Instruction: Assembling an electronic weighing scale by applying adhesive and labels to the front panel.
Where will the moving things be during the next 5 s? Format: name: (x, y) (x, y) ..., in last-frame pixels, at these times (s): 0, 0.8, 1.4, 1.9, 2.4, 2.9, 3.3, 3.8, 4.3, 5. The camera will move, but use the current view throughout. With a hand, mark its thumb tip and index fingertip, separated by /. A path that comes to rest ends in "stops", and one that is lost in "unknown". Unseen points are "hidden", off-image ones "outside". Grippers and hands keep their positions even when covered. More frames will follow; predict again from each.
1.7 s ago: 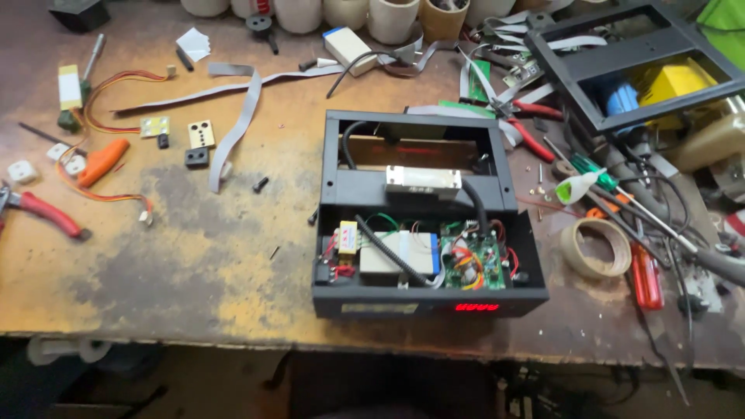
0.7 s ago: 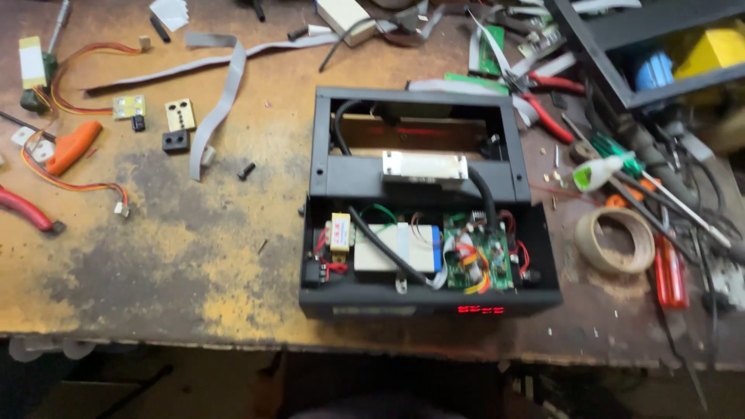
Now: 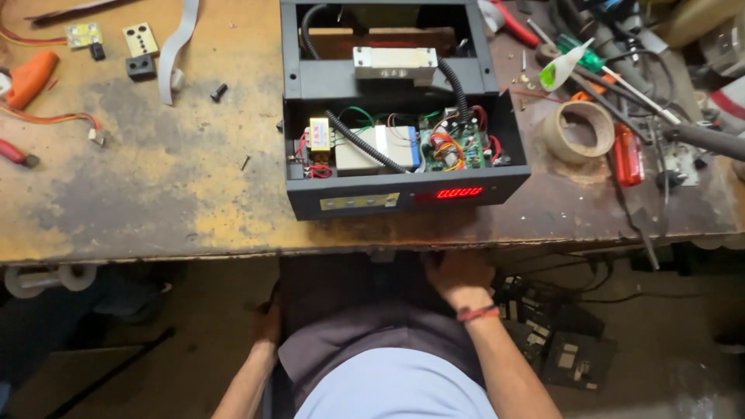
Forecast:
thin silver solder wire: hidden hidden (404, 274) (409, 293) (394, 311) (401, 303) (420, 333) (410, 332) (406, 311) (418, 320)
left hand: (279, 296)/(277, 301) (281, 287)/(280, 294) (371, 285)/(357, 251) (360, 298)/(364, 286) (375, 317)/(376, 304) (387, 310)/(390, 302) (408, 342)/(411, 333) (397, 343)/(400, 334) (367, 307)/(368, 298) (396, 327)/(401, 318)
right hand: (422, 254)/(438, 249) (366, 235)/(369, 220) (449, 292)/(444, 298) (457, 314)/(456, 312) (411, 310)/(410, 317) (417, 303)/(417, 297) (421, 295)/(419, 296) (420, 312)/(413, 279) (447, 330)/(439, 328) (441, 325)/(438, 323)

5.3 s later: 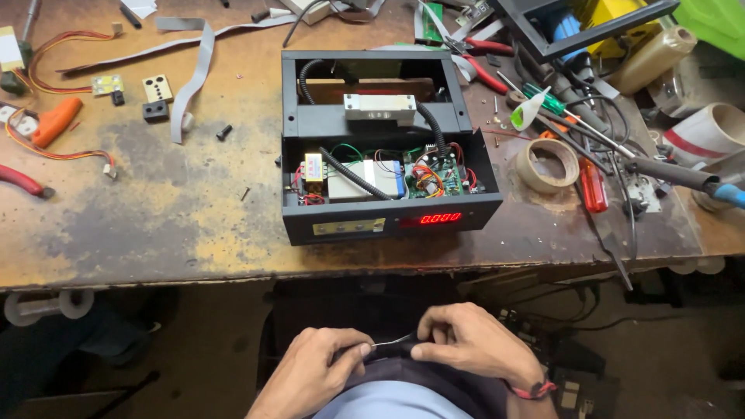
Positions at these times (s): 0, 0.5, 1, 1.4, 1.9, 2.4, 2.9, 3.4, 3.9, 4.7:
thin silver solder wire: (391, 342) (434, 309) (466, 284) (546, 281) hidden hidden hidden hidden hidden hidden
left hand: (364, 347)/(370, 343) (279, 348)/(278, 345) (265, 341)/(266, 334) (258, 348)/(246, 350) (269, 351)/(265, 344) (255, 342)/(247, 338) (337, 332)/(338, 315) (304, 185)/(263, 163) (298, 194)/(290, 166) (296, 184)/(294, 155)
right hand: (415, 347)/(421, 337) (406, 316)/(407, 295) (483, 295)/(474, 298) (601, 305)/(587, 301) (533, 303)/(535, 307) (494, 330)/(492, 332) (480, 313)/(475, 305) (523, 352)/(521, 361) (512, 299)/(510, 300) (513, 301)/(514, 300)

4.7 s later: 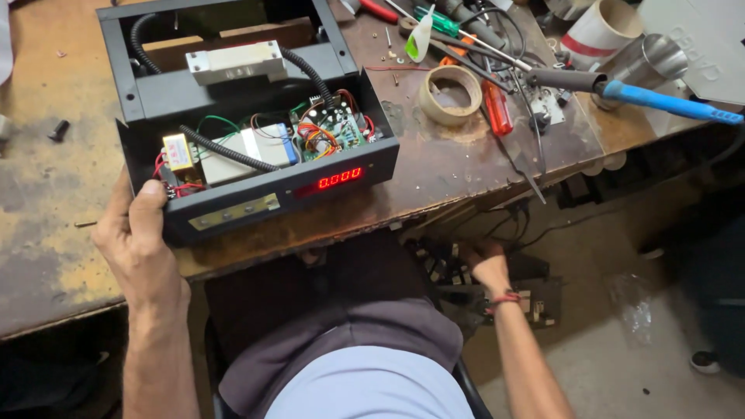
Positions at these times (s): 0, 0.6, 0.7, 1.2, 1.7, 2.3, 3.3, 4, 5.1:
open black electronic weighing scale: (248, 116) (248, 116) (248, 116) (248, 116) (248, 116) (248, 116) (248, 116) (251, 100) (260, 91)
left hand: (156, 184)/(150, 146) (159, 183)/(155, 150) (157, 177)/(154, 146) (160, 171)/(153, 140) (170, 180)/(151, 152) (164, 181)/(145, 152) (169, 199)/(135, 176) (144, 223)/(85, 208) (199, 197)/(155, 153)
right hand: (464, 245)/(465, 244) (436, 202)/(437, 197) (435, 204)/(436, 199) (427, 235)/(428, 229) (420, 257)/(421, 250) (409, 263)/(410, 259) (455, 121)/(441, 159) (428, 134)/(426, 165) (418, 142)/(416, 173)

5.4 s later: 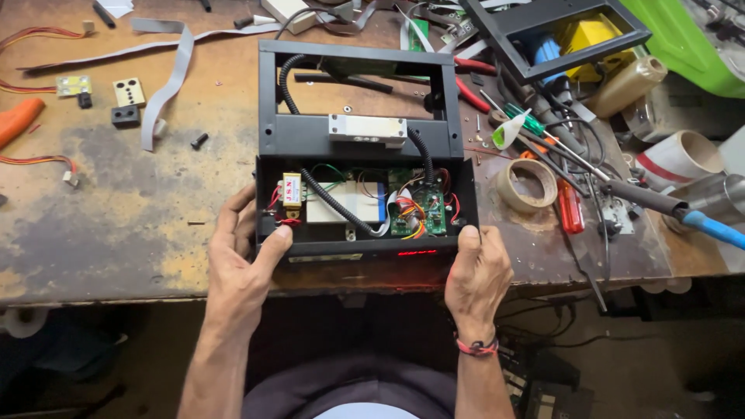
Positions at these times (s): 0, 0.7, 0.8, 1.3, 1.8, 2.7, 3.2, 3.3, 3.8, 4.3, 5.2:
left hand: (286, 230)/(258, 184) (284, 231)/(261, 184) (281, 228)/(261, 184) (270, 217)/(248, 186) (282, 257)/(239, 237) (350, 255)/(244, 221) (358, 253)/(236, 221) (356, 254)/(236, 218) (302, 260)/(249, 204) (292, 262)/(254, 205) (296, 267)/(251, 182)
right hand: (475, 226)/(466, 235) (471, 232)/(462, 251) (474, 229)/(462, 250) (474, 229)/(461, 245) (470, 232)/(459, 249) stops

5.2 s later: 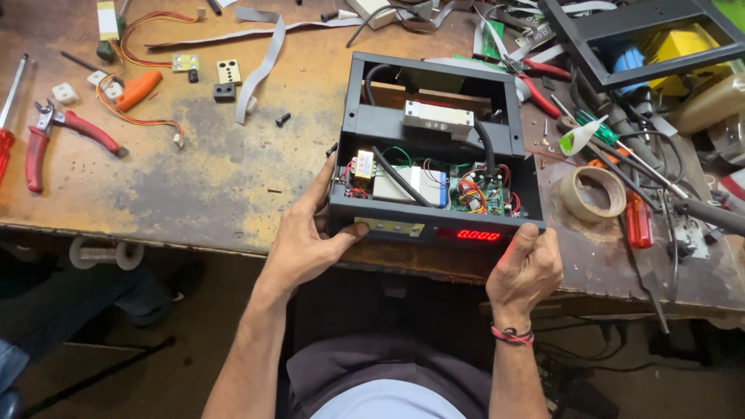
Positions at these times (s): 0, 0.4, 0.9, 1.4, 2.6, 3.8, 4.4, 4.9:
left hand: (364, 231)/(335, 149) (364, 228)/(329, 171) (361, 231)/(335, 183) (363, 226)/(332, 185) (358, 229)/(329, 191) (356, 230)/(330, 191) (354, 230)/(330, 189) (395, 231)/(328, 190)

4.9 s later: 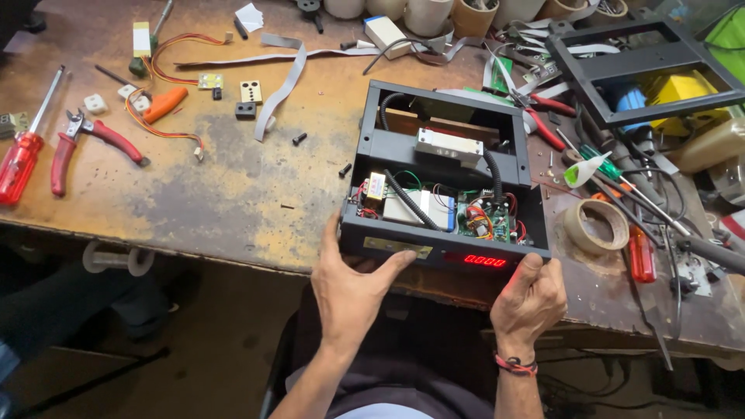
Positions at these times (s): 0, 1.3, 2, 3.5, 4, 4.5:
black printed panel label with red buttons: hidden hidden (152, 308) (274, 210) (130, 231) (267, 228)
left hand: (406, 253)/(342, 209) (367, 247)/(340, 209) (370, 246)/(342, 211) (290, 228)/(260, 204) (155, 240)/(151, 240) (281, 225)/(274, 222)
right hand: (536, 253)/(523, 273) (536, 253)/(526, 278) (536, 254)/(523, 279) (529, 252)/(516, 278) (501, 267)/(559, 243) (381, 289)/(386, 191)

